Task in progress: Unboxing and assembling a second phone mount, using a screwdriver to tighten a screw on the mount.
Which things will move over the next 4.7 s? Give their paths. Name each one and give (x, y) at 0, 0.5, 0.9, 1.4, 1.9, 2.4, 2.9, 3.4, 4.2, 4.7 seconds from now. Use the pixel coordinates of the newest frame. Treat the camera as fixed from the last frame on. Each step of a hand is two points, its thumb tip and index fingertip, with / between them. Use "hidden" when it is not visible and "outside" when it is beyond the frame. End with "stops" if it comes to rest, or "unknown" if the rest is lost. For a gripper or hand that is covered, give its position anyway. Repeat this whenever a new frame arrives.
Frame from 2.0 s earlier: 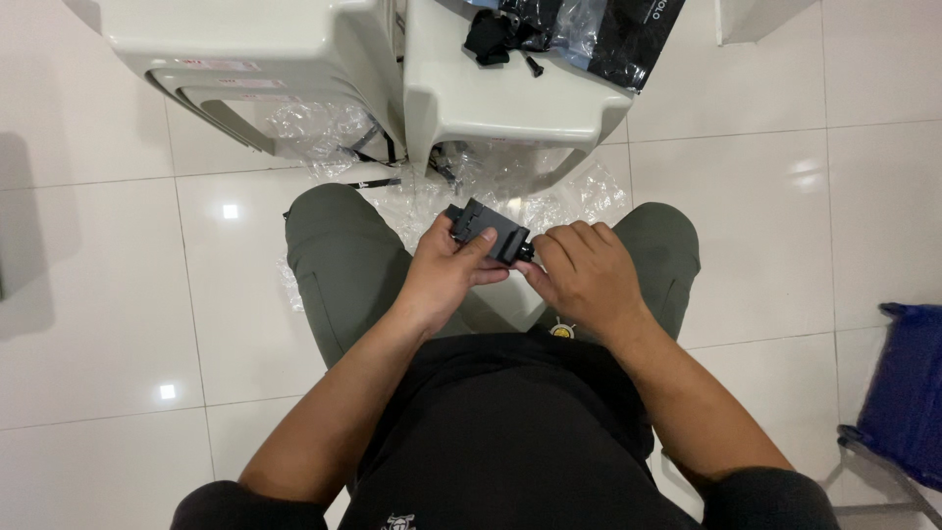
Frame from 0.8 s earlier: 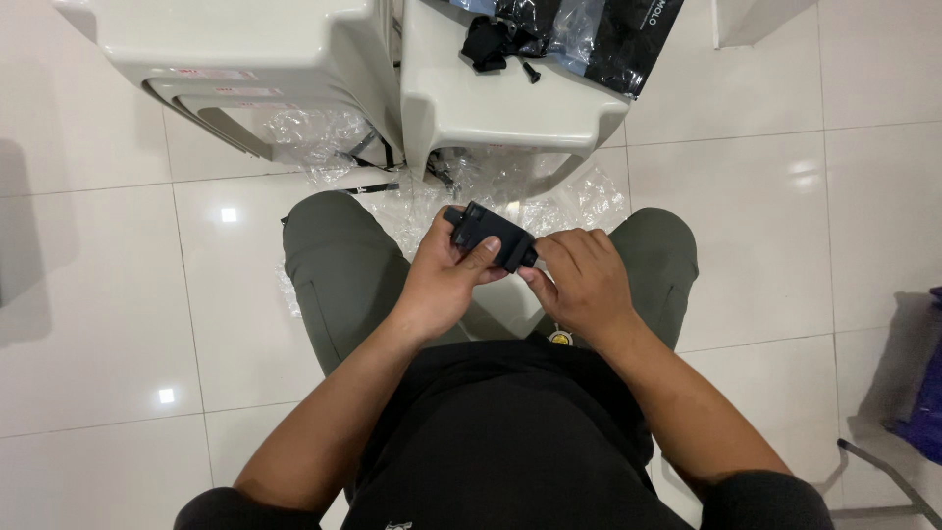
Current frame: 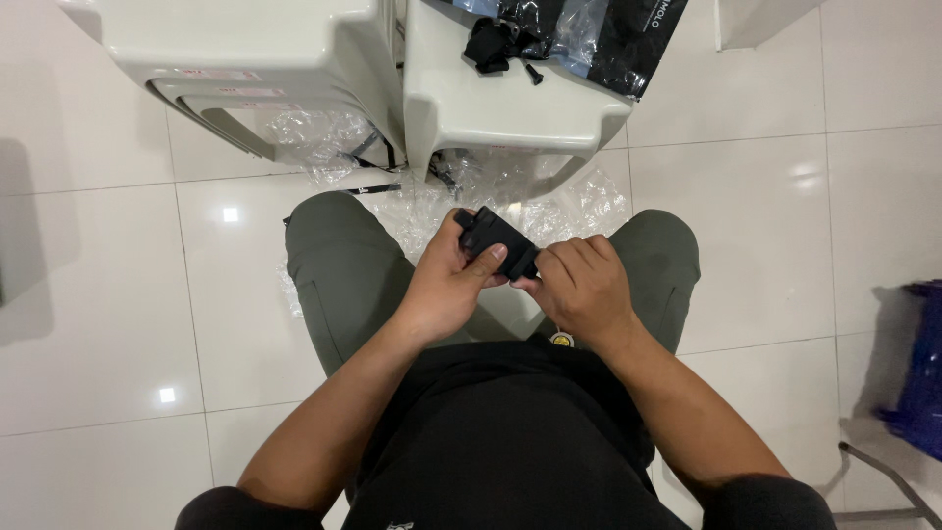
black phone holder clamp: (497, 243) (499, 246) (500, 241) (535, 185) (558, 135) (549, 143) (550, 154) (541, 202) (576, 243) (598, 222)
black strap mount base: (490, 44) (490, 44) (490, 44) (490, 44) (490, 44) (492, 69) (466, 83) (487, 199) (509, 263) (504, 272)
left hand: (502, 243)/(494, 230) (502, 246)/(497, 232) (502, 240)/(497, 214) (527, 180)/(519, 159) (510, 65)/(505, 45) (501, 84)/(481, 53) (475, 69)/(452, 64) (504, 199)/(483, 165) (515, 238)/(516, 198) (504, 245)/(497, 245)
right hand: (515, 280)/(539, 261) (519, 283)/(537, 265) (530, 257)/(529, 235) (531, 209)/(527, 195) (546, 137)/(553, 124) (542, 148)/(547, 138) (544, 160)/(551, 152) (527, 206)/(528, 195) (560, 240)/(553, 234) (595, 221)/(626, 162)

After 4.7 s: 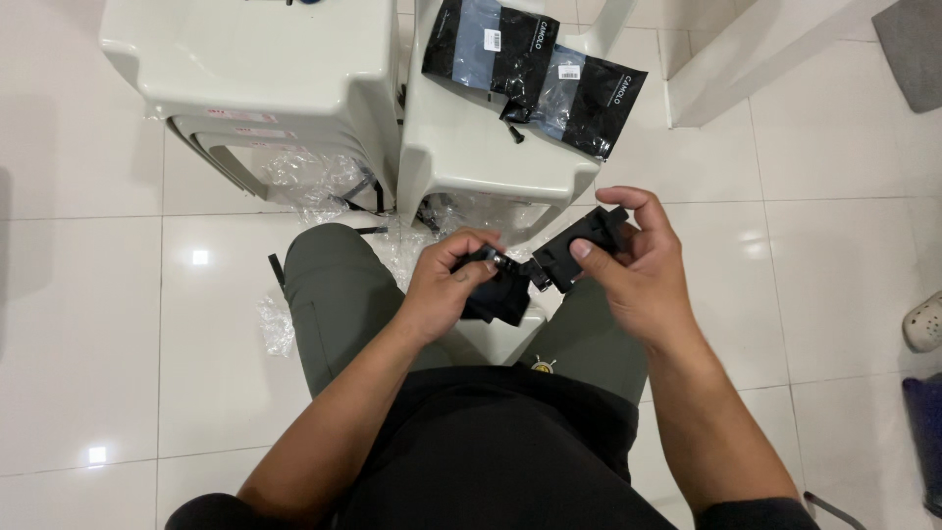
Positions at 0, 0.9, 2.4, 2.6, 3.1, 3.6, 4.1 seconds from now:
black phone holder clamp: (580, 247) (575, 255) (602, 259) (613, 255) (589, 255) (576, 276) (579, 283)
black strap mount base: (497, 290) (491, 307) (479, 302) (480, 316) (459, 301) (465, 316) (475, 316)
left hand: (499, 266)/(492, 266) (496, 276)/(520, 253) (506, 275)/(521, 261) (486, 337)/(514, 255) (466, 293)/(479, 256) (482, 297)/(489, 290) (501, 300)/(502, 290)
right hand: (577, 245)/(601, 199) (566, 249)/(574, 225) (606, 280)/(584, 230) (607, 284)/(593, 233) (580, 268)/(577, 244) (563, 284)/(551, 268) (565, 292)/(558, 279)

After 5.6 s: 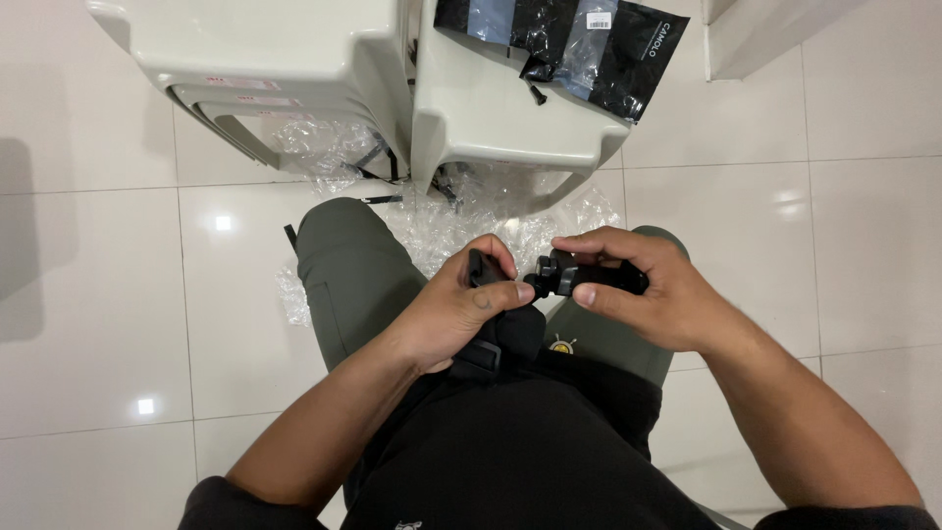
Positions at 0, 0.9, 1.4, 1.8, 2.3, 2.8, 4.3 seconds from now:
black phone holder clamp: (595, 277) (594, 238) (529, 172) (483, 134) (473, 133) (492, 152) (536, 200)
black strap mount base: (500, 317) (508, 300) (482, 249) (466, 193) (463, 189) (471, 232) (501, 289)
black thumb screw: (537, 94) (537, 94) (537, 94) (537, 94) (533, 100) (517, 196) (540, 267)
left hand: (534, 288)/(513, 271) (521, 255)/(554, 259) (494, 200)/(513, 206) (453, 152)/(480, 162) (446, 151)/(469, 158) (461, 180)/(487, 185) (516, 257)/(522, 242)
right hand: (571, 287)/(558, 244) (576, 264)/(557, 213) (562, 176)/(564, 141) (545, 105)/(552, 100) (532, 111)/(537, 109) (530, 211)/(529, 195) (539, 271)/(541, 260)

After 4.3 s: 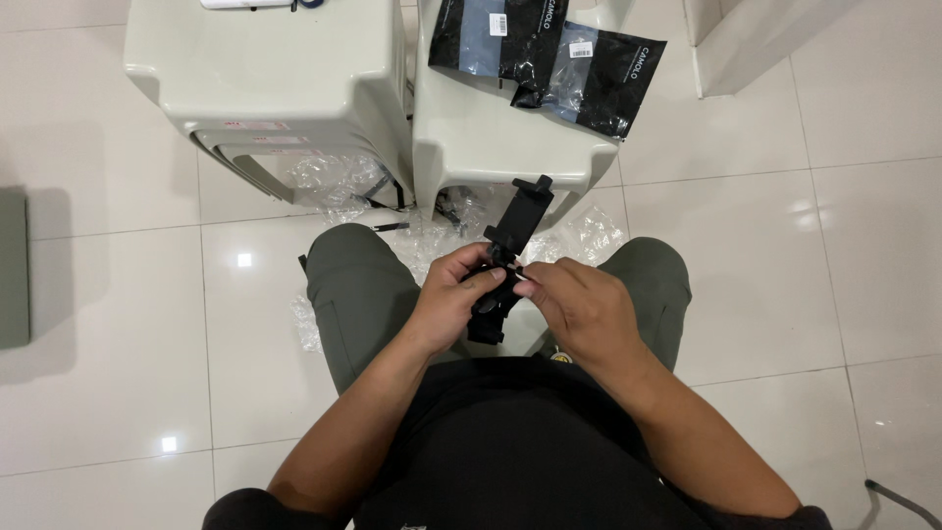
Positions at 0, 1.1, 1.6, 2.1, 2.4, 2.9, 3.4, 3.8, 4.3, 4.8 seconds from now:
left hand: (504, 270)/(509, 257) (501, 267)/(505, 253) (497, 269)/(501, 256) (494, 264)/(498, 250) (481, 254)/(494, 245) (485, 255)/(495, 247) (488, 257)/(497, 249) (485, 254)/(495, 248) (490, 253)/(499, 245) (495, 260)/(504, 246)
right hand: (522, 281)/(523, 271) (521, 277)/(548, 273) (514, 289)/(537, 255) (530, 282)/(515, 257) (514, 277)/(539, 272) (507, 273)/(544, 272) (510, 280)/(541, 271) (521, 269)/(544, 274) (523, 273)/(546, 270) (530, 276)/(548, 267)

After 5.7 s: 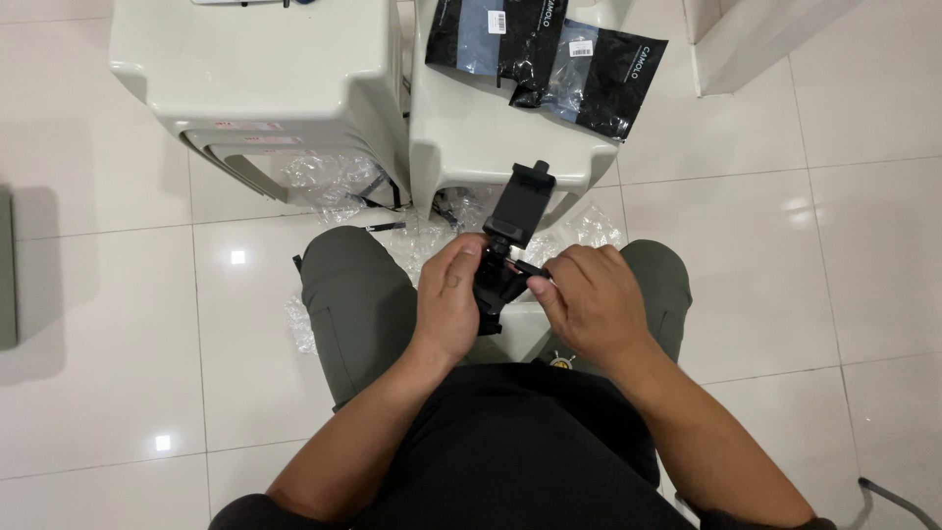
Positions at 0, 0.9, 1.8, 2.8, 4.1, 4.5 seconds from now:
left hand: (472, 241)/(505, 253) (463, 236)/(493, 244) (471, 243)/(496, 259) (471, 245)/(496, 266) stops
right hand: (529, 282)/(546, 271) (528, 274)/(544, 268) (537, 272)/(546, 291) (522, 290)/(539, 267) (528, 288)/(529, 269) (523, 289)/(531, 274)

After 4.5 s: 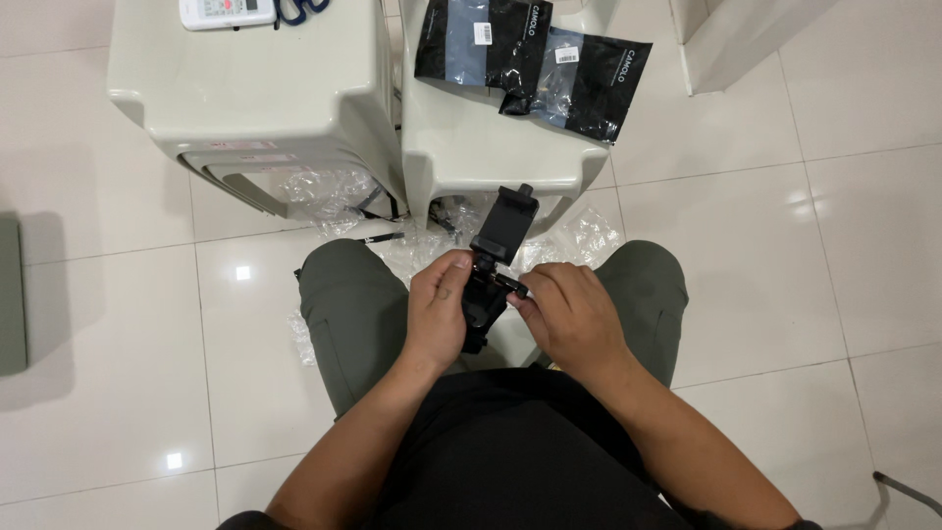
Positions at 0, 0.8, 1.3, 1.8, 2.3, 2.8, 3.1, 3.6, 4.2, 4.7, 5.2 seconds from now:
right hand: (512, 293)/(520, 278) (521, 290)/(537, 296) (525, 274)/(526, 321) (507, 305)/(531, 279) (516, 290)/(530, 292) (540, 277)/(536, 301) (534, 278)/(534, 305) (512, 292)/(526, 273) (532, 278)/(534, 306) (510, 286)/(521, 293) (523, 281)/(527, 309)

